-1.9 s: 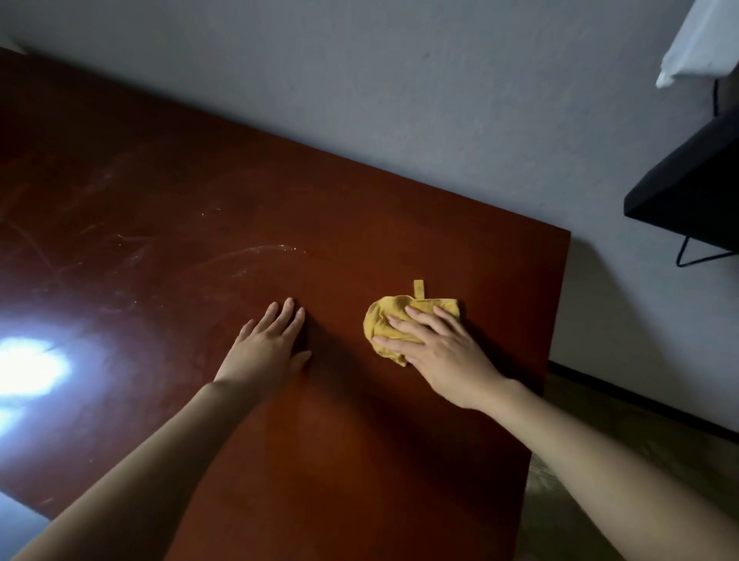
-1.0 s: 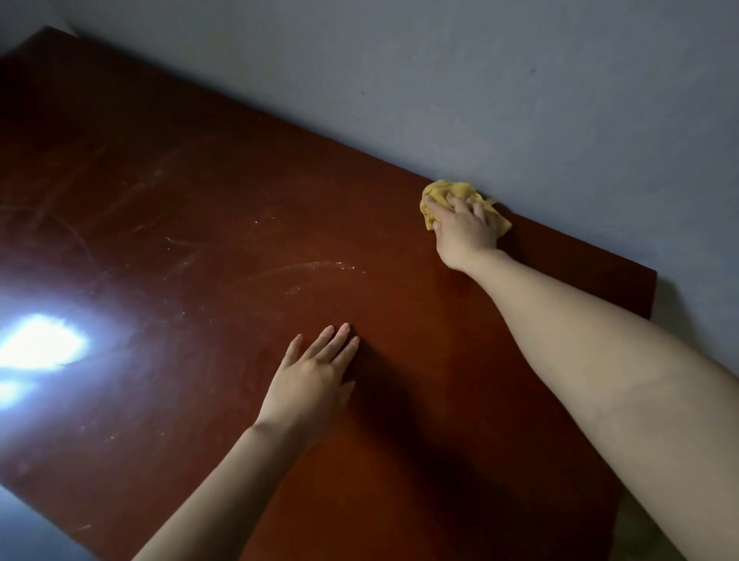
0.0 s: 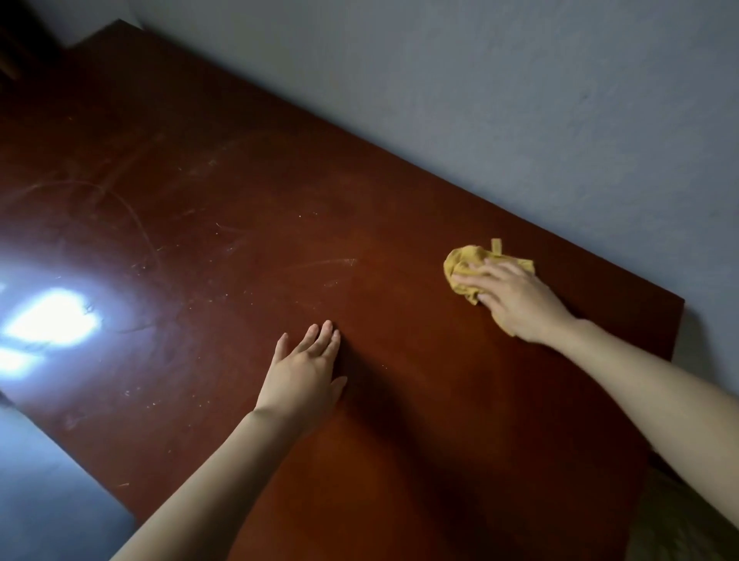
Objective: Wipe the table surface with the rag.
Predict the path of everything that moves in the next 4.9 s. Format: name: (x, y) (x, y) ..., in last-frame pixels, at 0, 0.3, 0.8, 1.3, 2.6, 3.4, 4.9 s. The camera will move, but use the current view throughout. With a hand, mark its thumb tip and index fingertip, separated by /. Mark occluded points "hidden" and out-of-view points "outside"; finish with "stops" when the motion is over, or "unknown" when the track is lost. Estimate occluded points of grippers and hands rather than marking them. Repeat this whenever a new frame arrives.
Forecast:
yellow rag: (480, 273) (477, 214) (374, 242) (337, 364) (305, 289) (251, 545) (218, 539)
left hand: (347, 365)/(339, 315) (349, 363)/(341, 313) (343, 369)/(337, 319) (308, 488)/(226, 397) outside/(184, 445) outside/(145, 486) outside/(129, 500)
right hand: (478, 293)/(455, 273) (470, 224)/(458, 204) (365, 266)/(340, 240) (336, 393)/(299, 369) (301, 318)/(273, 286) outside outside

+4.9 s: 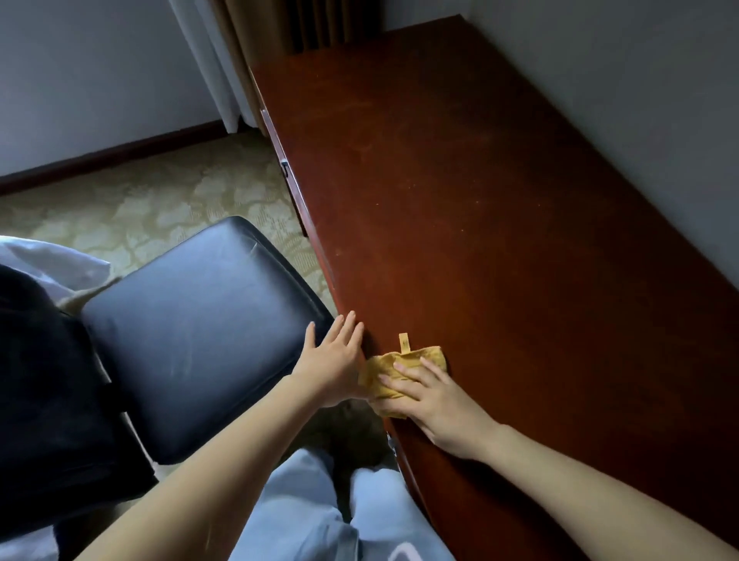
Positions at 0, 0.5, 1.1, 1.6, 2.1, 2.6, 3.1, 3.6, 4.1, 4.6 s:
yellow rag: (401, 374) (503, 360) (440, 259) (385, 339) (427, 378) (451, 360) (512, 375) (491, 372) (486, 283) (438, 395)
left hand: (380, 391)/(362, 314) (394, 407)/(376, 314) (389, 394)/(379, 315) (346, 333)/(351, 330) (418, 355)/(426, 364) (454, 319)/(468, 330) (398, 369)/(411, 347) (400, 383)/(394, 328) (391, 375)/(396, 328) (391, 374)/(397, 325)
right hand: (404, 407)/(372, 399) (505, 392)/(475, 365) (428, 278)/(411, 249) (384, 362)/(352, 344) (442, 406)/(408, 387) (470, 369)/(476, 348) (487, 395)/(501, 403) (483, 390)/(484, 364) (466, 302)/(471, 281) (434, 426)/(422, 414)

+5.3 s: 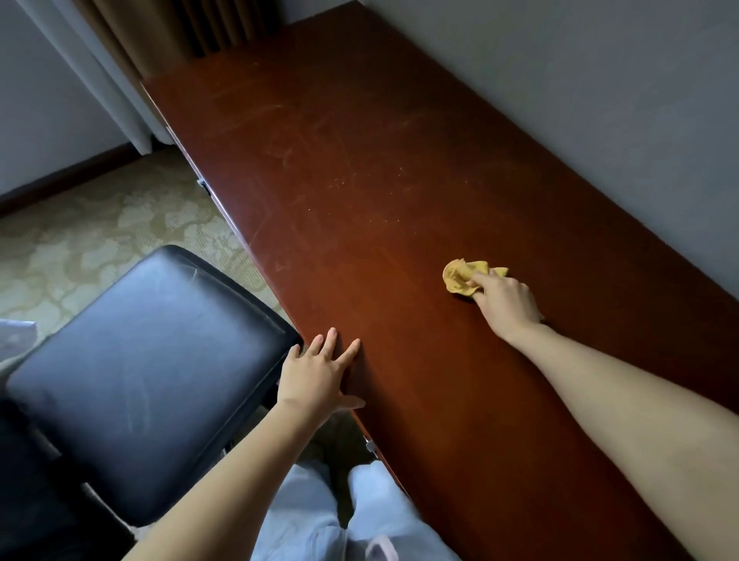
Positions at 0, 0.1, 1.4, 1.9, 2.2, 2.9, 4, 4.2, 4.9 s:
yellow rag: (470, 278) (460, 263) (544, 355) (546, 292) (464, 292) (457, 320) (372, 250) (393, 287) (460, 205)
left hand: (367, 396)/(361, 328) (366, 394)/(361, 328) (423, 360)/(412, 322) (399, 352)/(391, 315) (373, 328)/(378, 276) (369, 313)/(394, 246) (353, 304)/(338, 236) (363, 312)/(350, 243) (364, 323)/(358, 248)
right hand: (477, 290)/(469, 278) (464, 273)/(457, 254) (557, 380)/(533, 358) (550, 309)/(535, 283) (469, 307)/(451, 275) (474, 353)/(447, 315) (385, 258)/(353, 244) (420, 300)/(380, 291) (473, 225)/(455, 192)

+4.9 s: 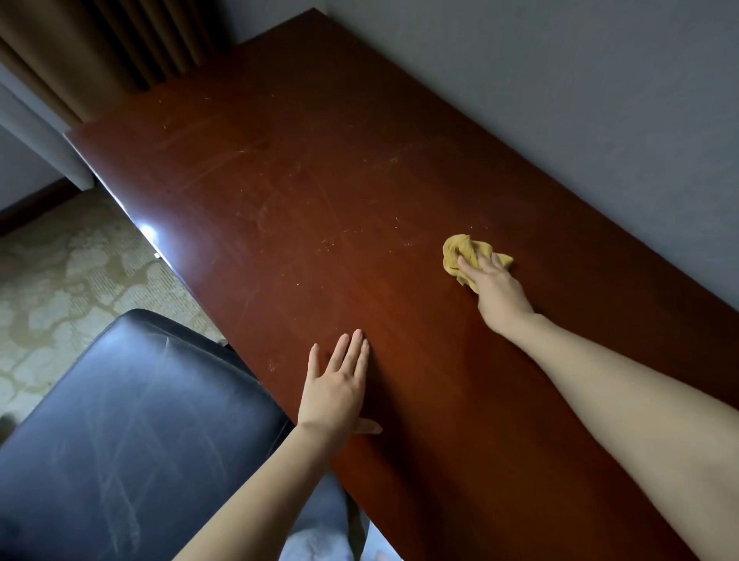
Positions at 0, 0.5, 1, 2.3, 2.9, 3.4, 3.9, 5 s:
yellow rag: (471, 259) (409, 328) (544, 382) (525, 273) (599, 249) (523, 183) (459, 248) (556, 187)
left hand: (383, 421)/(364, 330) (356, 347)/(367, 324) (497, 349)/(481, 277) (492, 342)/(499, 271) (475, 337)/(501, 269) (476, 334)/(501, 268) (438, 345)/(431, 285) (451, 353)/(435, 287)
right hand: (488, 282)/(463, 244) (421, 342)/(389, 327) (575, 409)/(534, 387) (549, 289)/(508, 265) (630, 277)/(595, 237) (527, 199)/(512, 174) (476, 260)/(439, 244) (558, 208)/(547, 175)

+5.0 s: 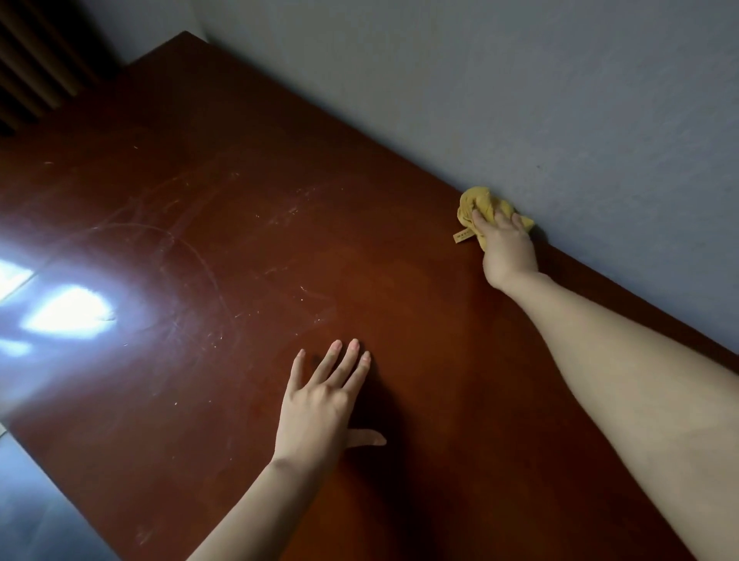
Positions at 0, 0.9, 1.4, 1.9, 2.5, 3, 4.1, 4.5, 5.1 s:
yellow rag: (488, 215) (511, 480) (590, 345) (559, 270) (404, 367) (382, 549) (407, 390) (354, 532) outside
left hand: (384, 461)/(360, 367) (467, 444)/(449, 347) (481, 450)/(446, 341) (464, 476)/(417, 373) outside/(276, 481) outside/(280, 519) outside/(272, 527) outside/(242, 557) outside
right hand: (495, 240)/(477, 202) (546, 500)/(495, 499) (642, 381)/(587, 335) (567, 295)/(549, 254) (413, 388)/(374, 347) outside/(350, 533) (430, 423)/(388, 373) outside/(321, 516) outside

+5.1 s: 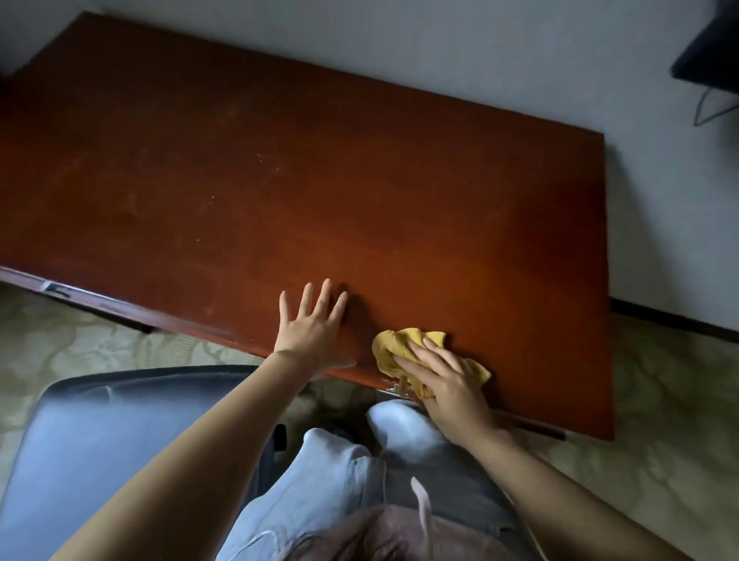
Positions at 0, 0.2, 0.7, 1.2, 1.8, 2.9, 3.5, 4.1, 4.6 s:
yellow rag: (419, 359) (478, 379) (543, 361) (370, 254) (286, 141) (280, 292) (230, 176) (221, 298) (256, 237)
left hand: (358, 356)/(343, 285) (373, 362)/(365, 294) (349, 368)/(343, 300) (267, 333)/(210, 277) (236, 328)/(142, 294) (207, 326)/(139, 287) (164, 340)/(144, 290) (151, 342)/(143, 289) (146, 340)/(145, 289)
right hand: (429, 390)/(396, 356) (483, 416)/(459, 370) (525, 386)/(537, 350) (372, 275)/(354, 245) (305, 153)/(275, 137) (313, 291)/(261, 298) (249, 191)/(217, 176) (250, 301)/(200, 311) (294, 228)/(246, 240)

